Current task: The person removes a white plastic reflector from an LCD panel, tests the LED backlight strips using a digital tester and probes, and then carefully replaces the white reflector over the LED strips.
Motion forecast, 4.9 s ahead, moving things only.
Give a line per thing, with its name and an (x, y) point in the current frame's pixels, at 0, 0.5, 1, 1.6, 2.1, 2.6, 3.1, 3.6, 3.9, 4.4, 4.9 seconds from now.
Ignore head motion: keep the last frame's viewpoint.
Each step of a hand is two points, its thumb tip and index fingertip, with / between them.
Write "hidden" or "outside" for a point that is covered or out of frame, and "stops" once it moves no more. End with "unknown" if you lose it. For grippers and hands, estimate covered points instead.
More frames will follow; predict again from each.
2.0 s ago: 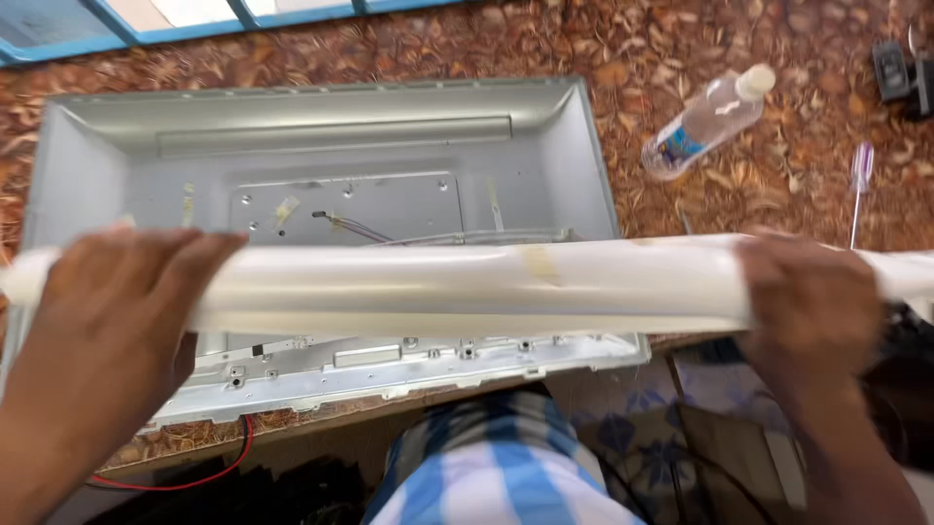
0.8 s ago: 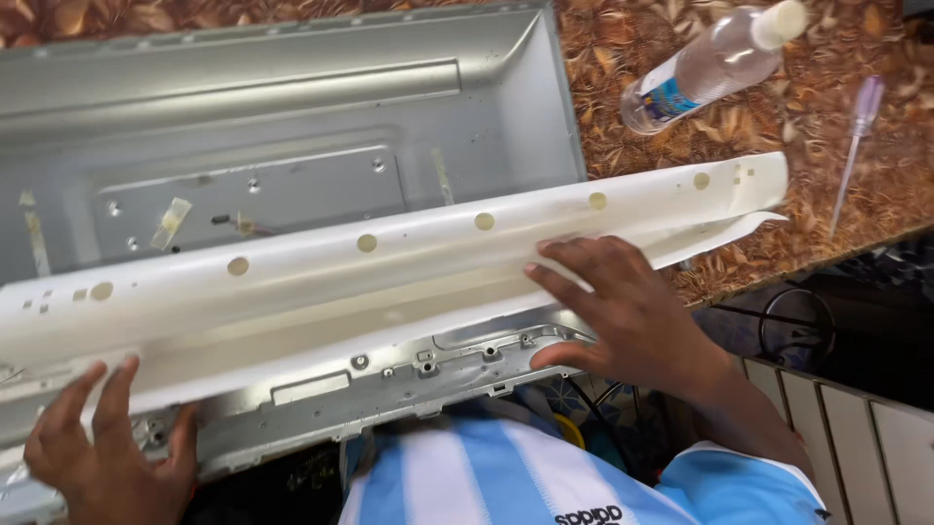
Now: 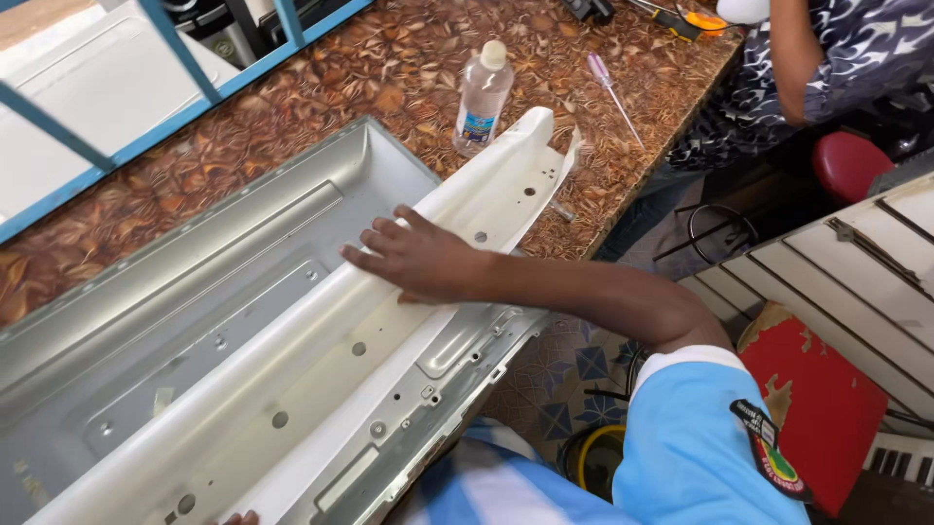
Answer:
white perforated reflector sheet: (314, 365) (385, 353) (371, 349) (359, 336) (360, 342) (383, 329) (346, 374) (384, 331) (366, 338) (330, 349) (339, 353)
LED strip with red wires: hidden hidden hidden hidden hidden hidden (301, 354) (374, 345) (375, 348) (394, 338) (358, 375)
right hand: (404, 301)/(344, 252) (357, 307)/(359, 289) (349, 368)/(248, 326) (316, 317)/(280, 301) (439, 356)/(408, 313) (445, 359)/(420, 311) (377, 362)/(359, 303) (408, 333)/(385, 327) (422, 324)/(396, 329) (434, 319)/(429, 305) (440, 328)/(430, 319)

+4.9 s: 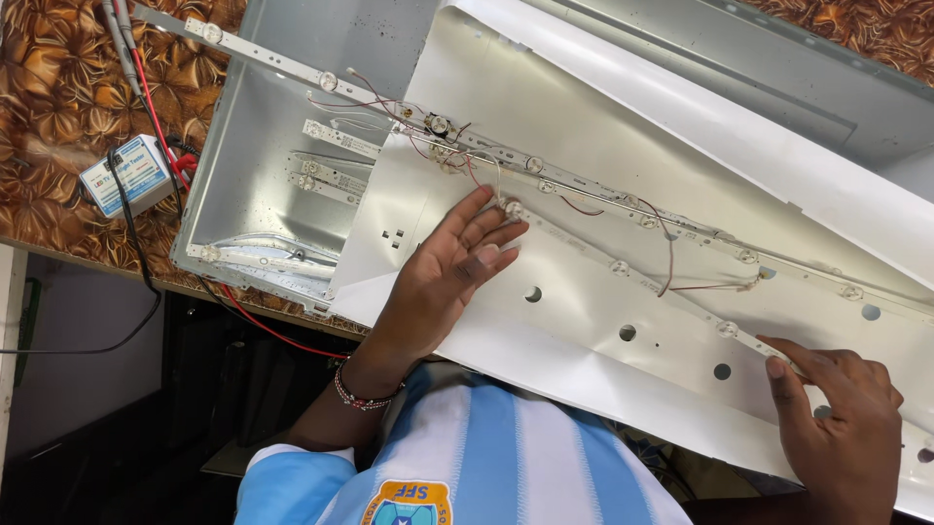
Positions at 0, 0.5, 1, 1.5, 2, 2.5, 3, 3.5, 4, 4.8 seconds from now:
LED strip with red wires: (728, 330) (715, 328) (711, 331) (709, 318) (700, 315) (714, 316) (675, 309) (744, 313) (700, 337) (690, 350)
left hand: (489, 251)/(486, 190) (473, 264)/(487, 205) (482, 268)/(483, 215) (475, 259)/(471, 243) (465, 245)/(455, 242) (457, 237)/(444, 228) (460, 237)/(447, 226) (464, 247)/(449, 204) (469, 278)/(464, 216) (478, 280)/(472, 233)
right hand: (775, 367)/(769, 344) (766, 359)/(759, 326) (764, 361)/(759, 326) (751, 354)/(758, 316) (550, 366)/(569, 306) (704, 361)/(740, 322) (864, 384)/outside (784, 373)/(842, 327) (707, 362)/(710, 316) (719, 352)/(697, 325)

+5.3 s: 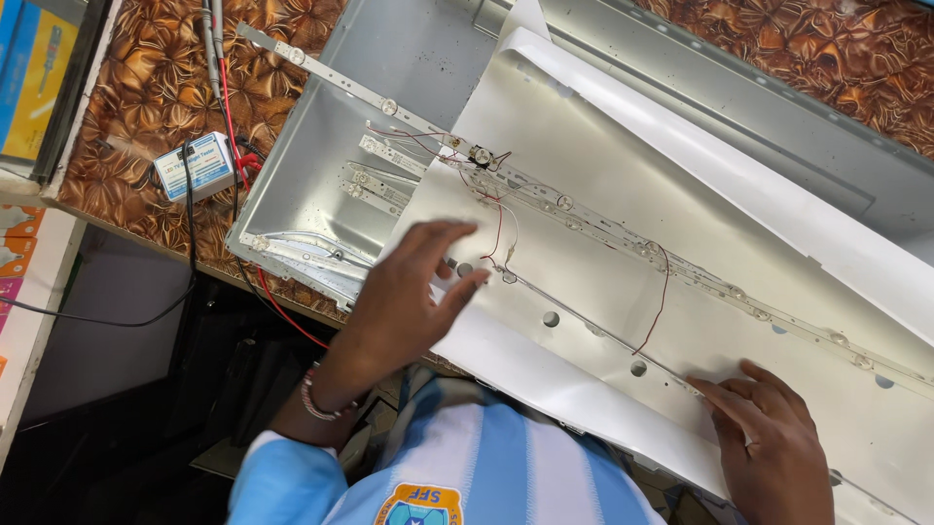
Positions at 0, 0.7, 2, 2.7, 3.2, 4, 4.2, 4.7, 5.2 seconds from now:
LED strip with red wires: (693, 388) (703, 394) (715, 387) (706, 390) (697, 379) (698, 375) (703, 381) (706, 380) (691, 373)
white LED strip with round lenses: (467, 150) (464, 147) (466, 160) (475, 182) (458, 177) (456, 178) (446, 173) (453, 169) (458, 173)
grey-backed LED strip: hidden hidden hidden (532, 205) (501, 220) (484, 219) (493, 205) (543, 186) (537, 192)
left hand: (483, 275)/(478, 228) (412, 130)/(438, 123) (427, 154)/(432, 135) (432, 184)/(421, 180) (425, 183)/(429, 158) (395, 154)/(403, 140) (400, 154)/(405, 148) (396, 141)/(401, 136) (408, 167)/(407, 141)
right hand: (721, 404)/(694, 379) (723, 408)/(696, 380) (718, 397)/(702, 366) (711, 401)/(694, 365) (720, 396)/(699, 366) (715, 392)/(696, 363) (712, 394)/(692, 363) (710, 389)/(692, 359) (696, 381)/(725, 336)

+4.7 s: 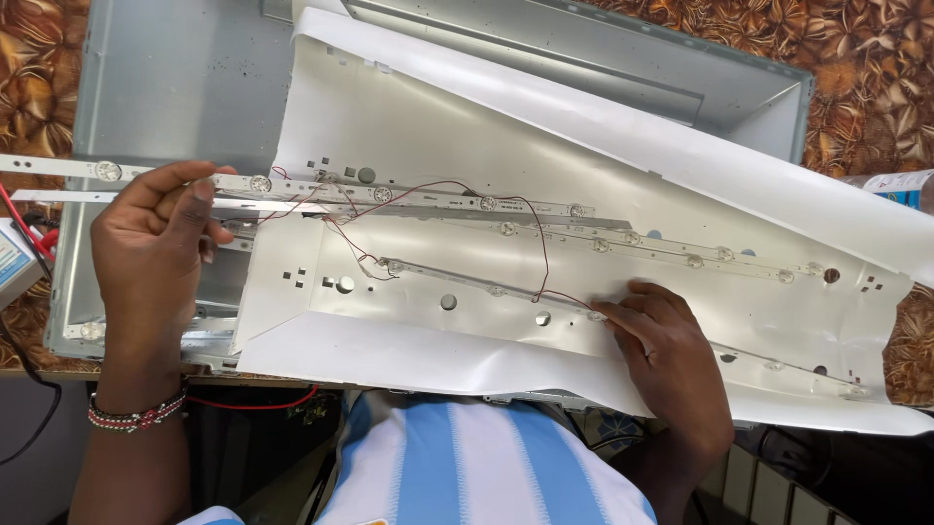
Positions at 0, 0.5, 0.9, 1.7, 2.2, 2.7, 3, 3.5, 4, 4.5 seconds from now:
white LED strip with round lenses: (292, 190) (297, 193) (301, 201) (294, 196) (291, 198) (286, 204) (285, 203) (260, 201) (142, 201) (170, 224)
grey-backed LED strip: (328, 209) (338, 215) (327, 233) (330, 227) (329, 223) (315, 233) (314, 237) (135, 284) stops
left hand: (205, 181)/(212, 172) (229, 206)/(224, 174) (221, 217)/(226, 185) (237, 227)/(254, 215) (235, 221)/(255, 220) (236, 229)/(254, 223) (237, 229)/(246, 222) (202, 216)/(195, 178) (122, 209)/(73, 236) (118, 228)/(124, 206)
right hand: (616, 325)/(594, 302) (596, 326)/(609, 275) (547, 360)/(545, 302) (560, 352)/(569, 290) (538, 384)/(533, 322) (546, 380)/(542, 321) (547, 374)/(544, 316) (560, 367)/(560, 313) (629, 377)/(620, 319) (531, 238)/(520, 169)

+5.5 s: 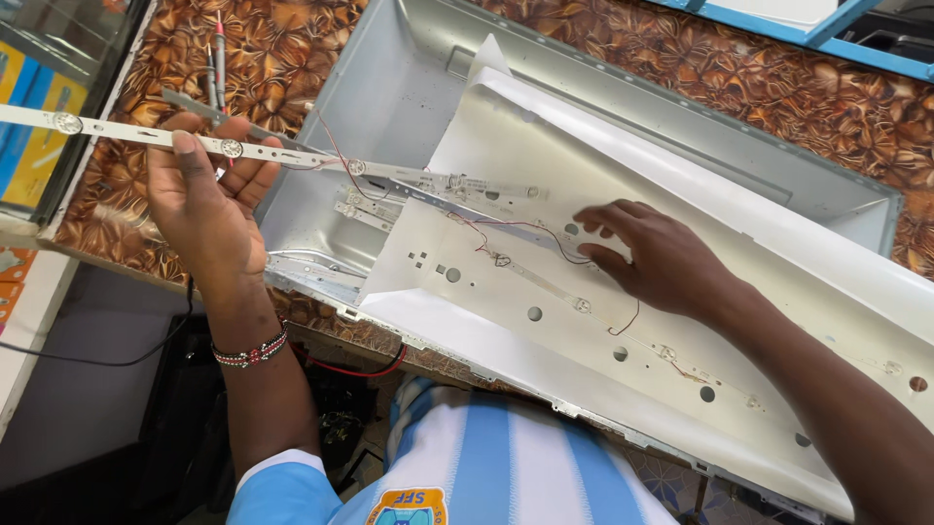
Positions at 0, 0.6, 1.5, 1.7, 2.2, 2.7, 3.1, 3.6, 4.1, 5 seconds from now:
white LED strip with round lenses: (231, 149) (263, 182) (296, 169) (290, 167) (296, 173) (277, 142) (178, 200) (286, 233) (393, 215) (373, 192)
white LED strip with wires: hidden hidden hidden hidden hidden hidden hidden (621, 244) (652, 259) (683, 230)
left hand: (183, 136)/(201, 123) (190, 169)/(205, 161) (325, 192)/(347, 158) (318, 201)/(335, 155) (320, 213)/(337, 167) (392, 209)/(404, 192) (165, 201)/(177, 181) (359, 271)/(369, 273) (469, 278)/(467, 284) (469, 275)/(472, 273)
right hand: (583, 249)/(577, 219) (573, 240)/(570, 220) (534, 282)/(530, 254) (537, 283)/(532, 262) (542, 277)/(539, 249) (440, 246)/(429, 191) (507, 204)/(501, 196) (632, 272)/(624, 267) (695, 291)/(695, 268) (722, 255)/(717, 235)

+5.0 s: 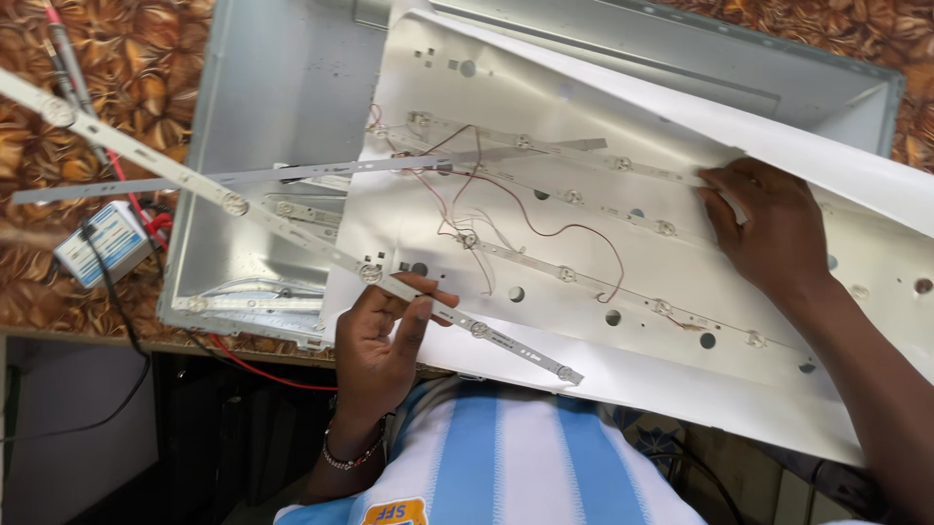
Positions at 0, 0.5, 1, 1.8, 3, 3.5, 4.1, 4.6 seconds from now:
LED strip with red wires: (663, 308) (663, 308) (663, 308) (692, 247) hidden (706, 310) (692, 214) (690, 221)
white LED strip with round lenses: (285, 229) (279, 229) (276, 227) (280, 224) (172, 327) (229, 282) (249, 267) (269, 269)
grey-backed LED strip: (321, 171) (321, 171) (321, 171) (321, 171) (270, 101) hidden hidden hidden
white LED strip with wires: (628, 216) (628, 216) (640, 197) (630, 194) stops
left hand: (426, 301)/(432, 292) (423, 303)/(428, 299) (423, 299)/(429, 292) (423, 300)/(431, 289) (361, 358)/(372, 348) (408, 339)/(416, 329) (406, 322)/(413, 313) (418, 343)/(429, 332)
right hand: (710, 194)/(703, 171) (675, 243)/(676, 216) (701, 216)/(699, 203) (681, 259)/(667, 233) (302, 128)/(280, 99) outside (726, 243)/(708, 205) (774, 184)/(829, 106)

